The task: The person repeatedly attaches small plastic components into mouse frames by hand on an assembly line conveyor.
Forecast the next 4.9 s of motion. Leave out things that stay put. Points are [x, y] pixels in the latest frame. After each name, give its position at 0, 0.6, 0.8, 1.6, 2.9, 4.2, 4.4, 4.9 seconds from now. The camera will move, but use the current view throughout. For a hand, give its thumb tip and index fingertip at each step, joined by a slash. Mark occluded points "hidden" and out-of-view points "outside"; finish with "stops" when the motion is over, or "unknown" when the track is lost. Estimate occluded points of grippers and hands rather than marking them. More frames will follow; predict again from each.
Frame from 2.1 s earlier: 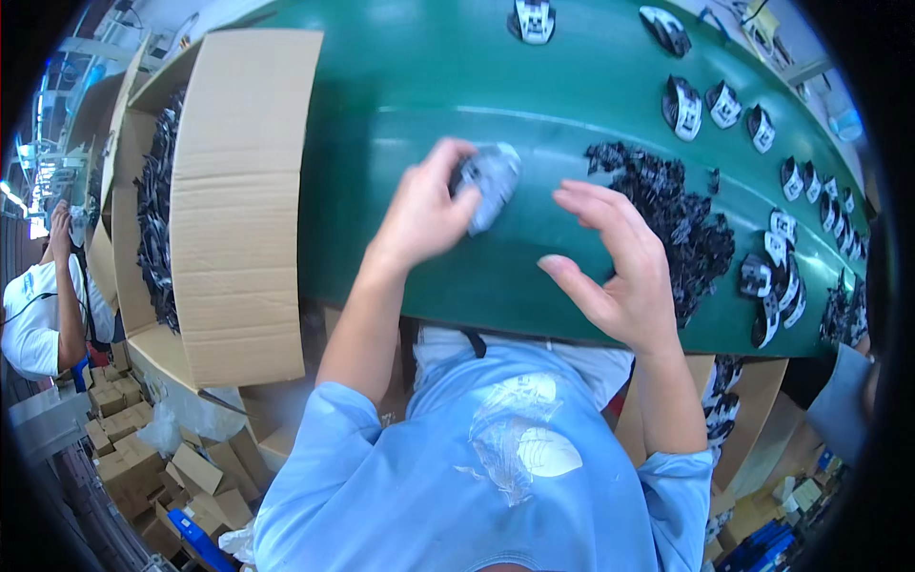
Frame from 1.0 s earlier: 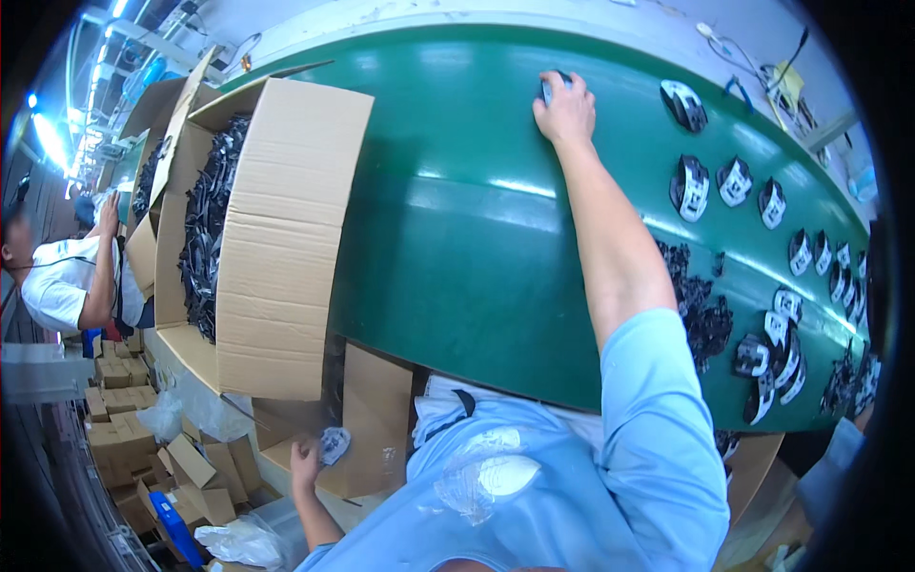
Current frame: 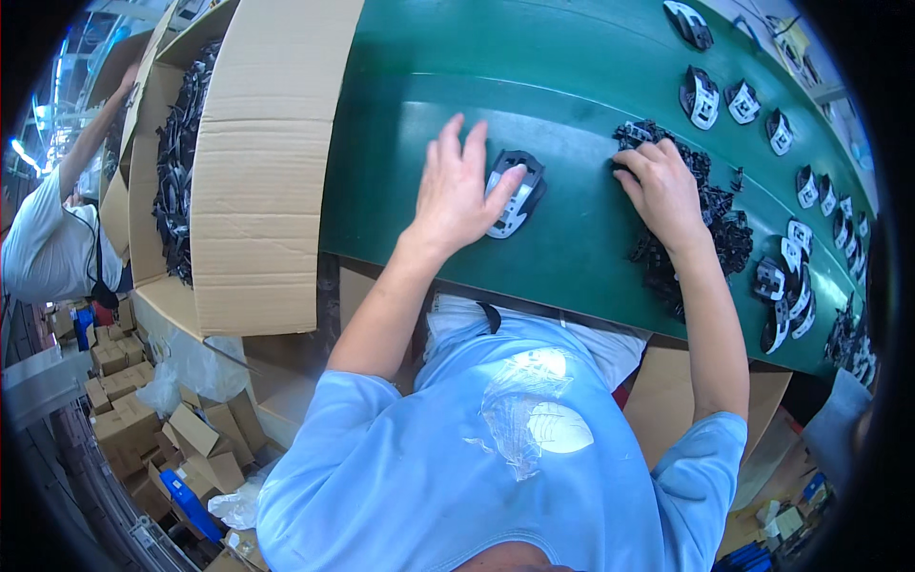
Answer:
black and white mouse frame: [515, 193] [514, 200] [520, 209] [528, 240] [507, 233] [541, 234] [549, 240] [553, 237]
small black plastic clip: [622, 166] [610, 231] [592, 228] [561, 225] [508, 241] [531, 237] [539, 238] [547, 231]
left hand: [514, 176]/[482, 128] [464, 168]/[538, 166] [479, 182]/[542, 172] [524, 188]/[564, 219] [473, 311]/[525, 191] [542, 255]/[545, 225] [525, 245]/[529, 225] [534, 243]/[532, 219]
right hand: [625, 176]/[622, 158] [623, 215]/[622, 192] [610, 233]/[605, 213] [570, 234]/[566, 216] [535, 262]/[536, 254] [551, 242]/[564, 202] [552, 251]/[561, 200] [563, 239]/[576, 187]

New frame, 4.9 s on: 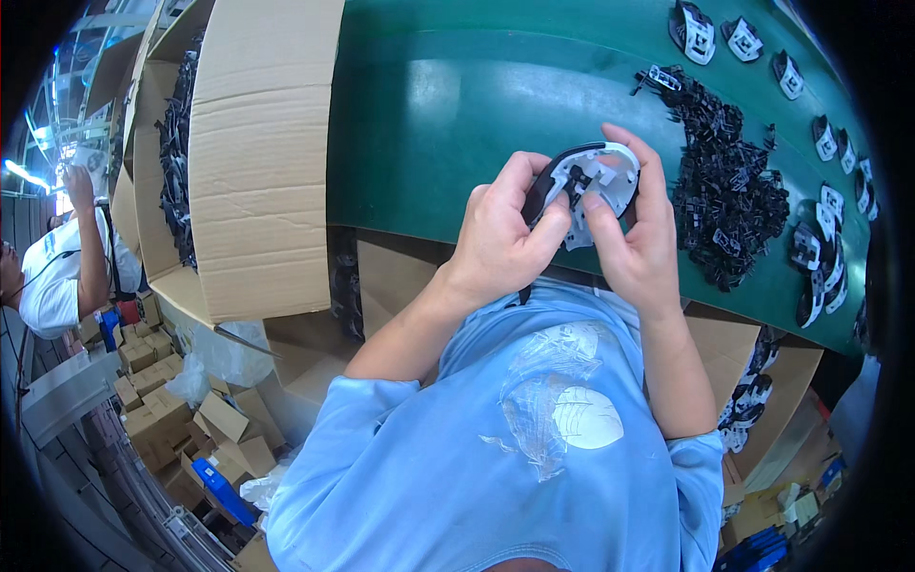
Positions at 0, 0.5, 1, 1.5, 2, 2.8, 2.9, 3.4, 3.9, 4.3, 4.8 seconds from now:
black and white mouse frame: [583, 192] [582, 174] [584, 183] [590, 205] [588, 200] [584, 171] [579, 165] [474, 122] [310, 349] hidden hidden
black and white mouse frame: [692, 31] [692, 31] [692, 31] [692, 31] [692, 31] [692, 31] [692, 31] [692, 31] [656, 18] [584, 117] [504, 171]
left hand: [562, 201]/[558, 175] [500, 146]/[580, 138] [503, 148]/[575, 129] [579, 218]/[575, 180] [572, 194]/[570, 171] [561, 173]/[556, 149] [556, 169]/[551, 146] [463, 103]/[457, 88] [302, 346]/[306, 357] [457, 279]/[463, 206] [481, 146]/[535, 150]
right hand: [595, 196]/[606, 137] [587, 227]/[594, 200] [608, 198]/[612, 171] [604, 202]/[599, 169] [602, 193]/[602, 151] [590, 174]/[586, 141] [584, 166]/[581, 137] [634, 150]/[643, 88] [637, 5]/outside [548, 197]/[552, 135] [654, 92]/[641, 73]

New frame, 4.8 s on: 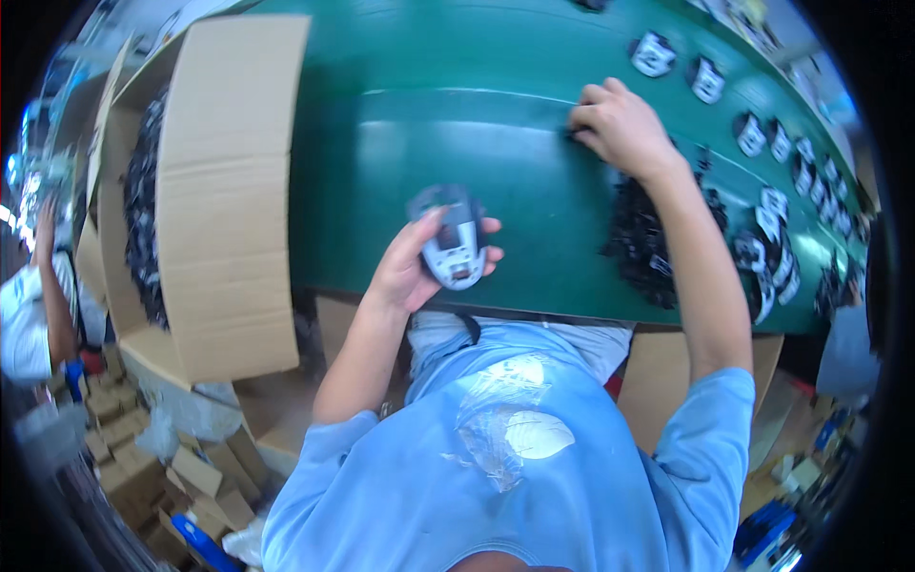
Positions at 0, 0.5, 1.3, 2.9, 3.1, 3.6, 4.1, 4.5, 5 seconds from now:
black and white mouse frame: [449, 236] [433, 211] [423, 216] [452, 255] [456, 257] [451, 249] [495, 262] [512, 265] [491, 277]
small black plastic clip: [575, 133] [514, 169] [530, 190] [457, 264] [454, 269] [450, 257] [488, 259] [508, 263] hidden
left hand: [428, 207]/[477, 204] [456, 238]/[423, 174] [371, 188]/[438, 174] [398, 303]/[468, 197] [413, 300]/[468, 199] [358, 253]/[466, 196] [471, 266]/[507, 225] [501, 273]/[503, 249] [473, 292]/[473, 263]
right hand: [588, 133]/[575, 117] [533, 181]/[531, 152] [530, 200]/[526, 185] [484, 272]/[483, 262] [480, 275]/[480, 265] [479, 284]/[476, 266] [510, 260]/[506, 214] [523, 254]/[525, 227] [491, 280]/[491, 243]

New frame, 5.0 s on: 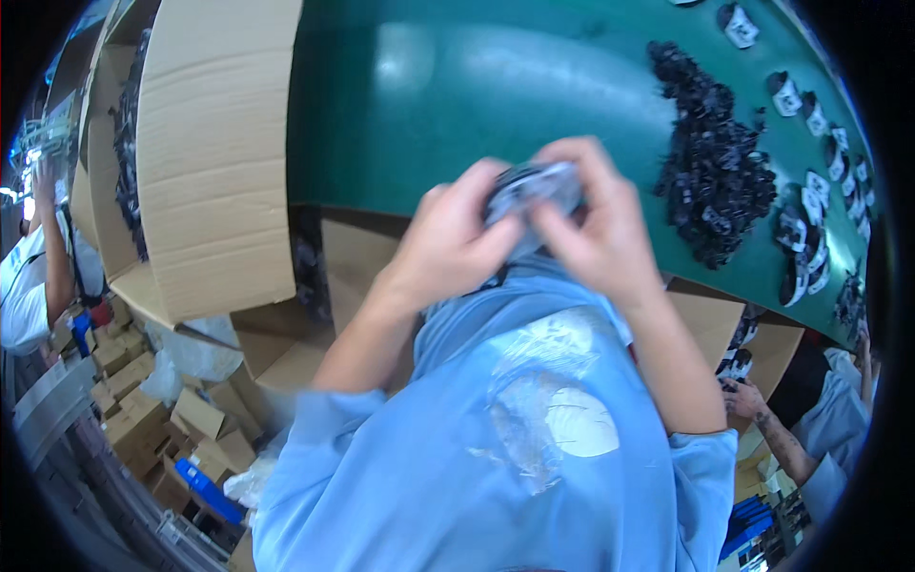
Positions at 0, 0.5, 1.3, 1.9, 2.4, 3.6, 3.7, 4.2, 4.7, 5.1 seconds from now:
black and white mouse frame: outside outside [648, 52] [613, 108] [505, 93] [515, 153] [521, 156] [533, 160] [522, 173] [554, 159]
small black plastic clip: hidden hidden hidden hidden [640, 83] [533, 166] [538, 169] [540, 178] [535, 177] [555, 164]
left hand: [508, 218]/[508, 185] [303, 316]/[286, 316] [532, 160]/[529, 77] [532, 139]/[512, 93] [437, 97]/[510, 97] [495, 113]/[567, 159] [497, 112]/[569, 161] [503, 110]/[574, 165] [497, 106]/[577, 162] [545, 175]/[548, 147]
right hand: [533, 204]/[536, 161] outside [555, 129]/[553, 76] [648, 61]/[643, 41] [655, 88]/[656, 75] [574, 172]/[569, 155] [578, 176]/[574, 159] [581, 184]/[577, 167] [578, 181]/[567, 162] [583, 173]/[583, 141]

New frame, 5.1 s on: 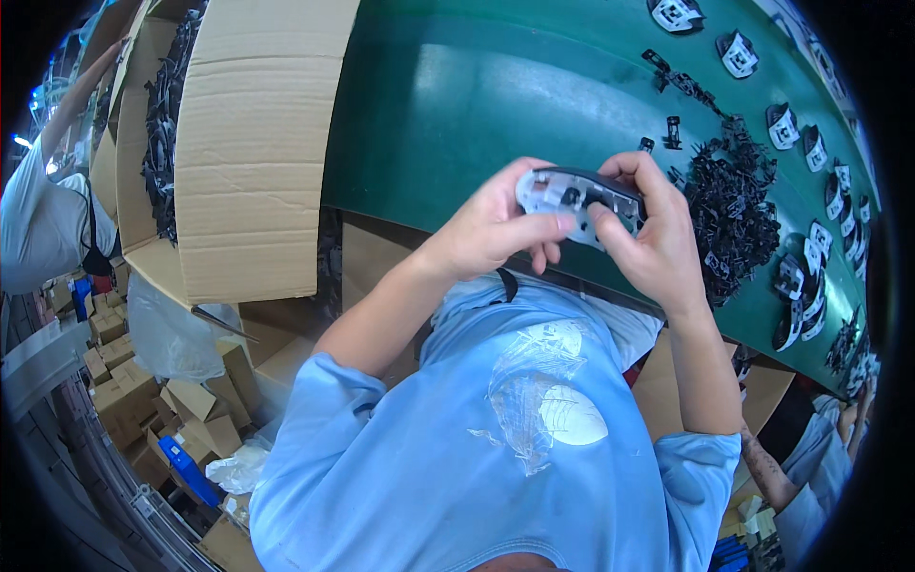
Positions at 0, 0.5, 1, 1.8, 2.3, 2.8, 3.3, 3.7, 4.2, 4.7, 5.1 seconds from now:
black and white mouse frame: [675, 13] [675, 13] [664, 9] [646, 3] [790, 94] [781, 334] [753, 305] [746, 324] [665, 218] [503, 171] [492, 121]
bunch of small black clips: hidden hidden hidden [638, 67] [642, 63] [672, 85] [629, 147] stops
left hand: [565, 209]/[569, 182] [552, 209]/[551, 181] [554, 203]/[548, 172] [308, 320]/[305, 324] [670, 126]/[670, 59] [695, 85]/[665, 69] [703, 125]/[693, 70] [700, 89]/[672, 77] [648, 122]/[650, 92] [448, 105]/[546, 125] [506, 152]/[446, 76]
right hand: [600, 211]/[603, 180] [585, 205]/[580, 175] [586, 201]/[582, 173] outside [788, 90]/[796, 66] [778, 362]/[798, 338] [743, 361]/[769, 321] [734, 371]/[761, 334] [650, 268]/[678, 217] [729, 115]/[736, 104] [724, 111]/[730, 97]

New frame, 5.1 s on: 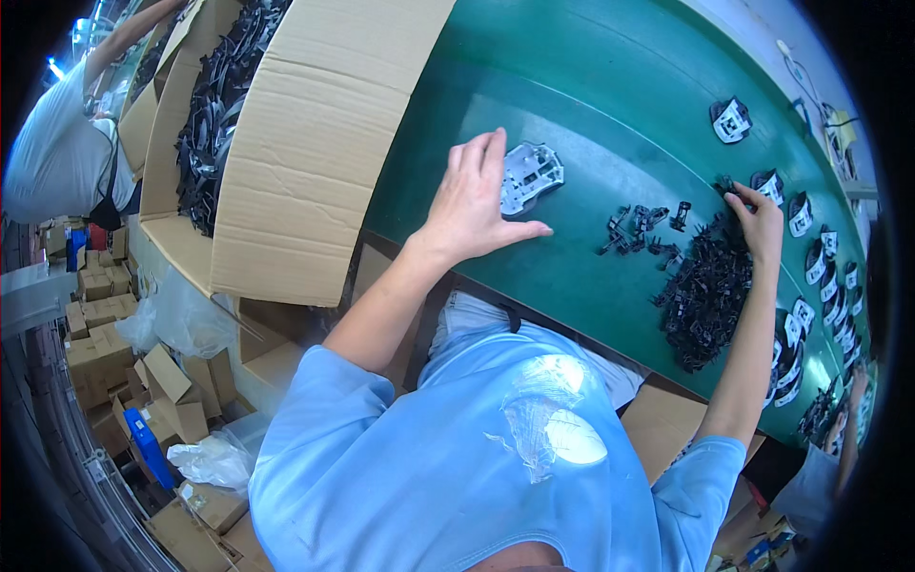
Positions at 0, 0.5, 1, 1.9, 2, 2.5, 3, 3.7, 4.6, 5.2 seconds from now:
black and white mouse frame: [526, 177] [544, 198] [554, 231] [551, 261] [554, 262] [556, 249] [581, 272] [564, 280] hidden hidden
black and white mouse frame: [731, 120] [731, 120] [731, 120] [731, 120] [731, 120] [731, 120] [731, 120] [731, 120] [731, 120] [709, 96]
small black plastic clip: [726, 187] [743, 190] [573, 243] [557, 270] [560, 268] [553, 264] [574, 263] hidden hidden hidden
small black plastic clip: hidden [715, 191] [715, 191] [715, 191] [715, 191] [715, 191] [715, 191] [715, 191] [696, 172] [726, 173]
left hand: [535, 209]/[496, 130] [547, 232]/[522, 145] [566, 293]/[557, 171] [561, 324]/[572, 194] [563, 322]/[572, 193] [547, 274]/[571, 195] [562, 274]/[575, 238] [550, 283]/[558, 245] [456, 353]/[456, 338] [716, 119]/[699, 70]
right hand: [731, 194]/[739, 182] [744, 198]/[748, 189] [583, 249]/[588, 238] [595, 295]/[601, 276] [594, 293]/[600, 271] [602, 275]/[612, 228] [594, 273]/[600, 242] [573, 279]/[571, 244] [698, 166]/[699, 155] [742, 183]/[743, 174]

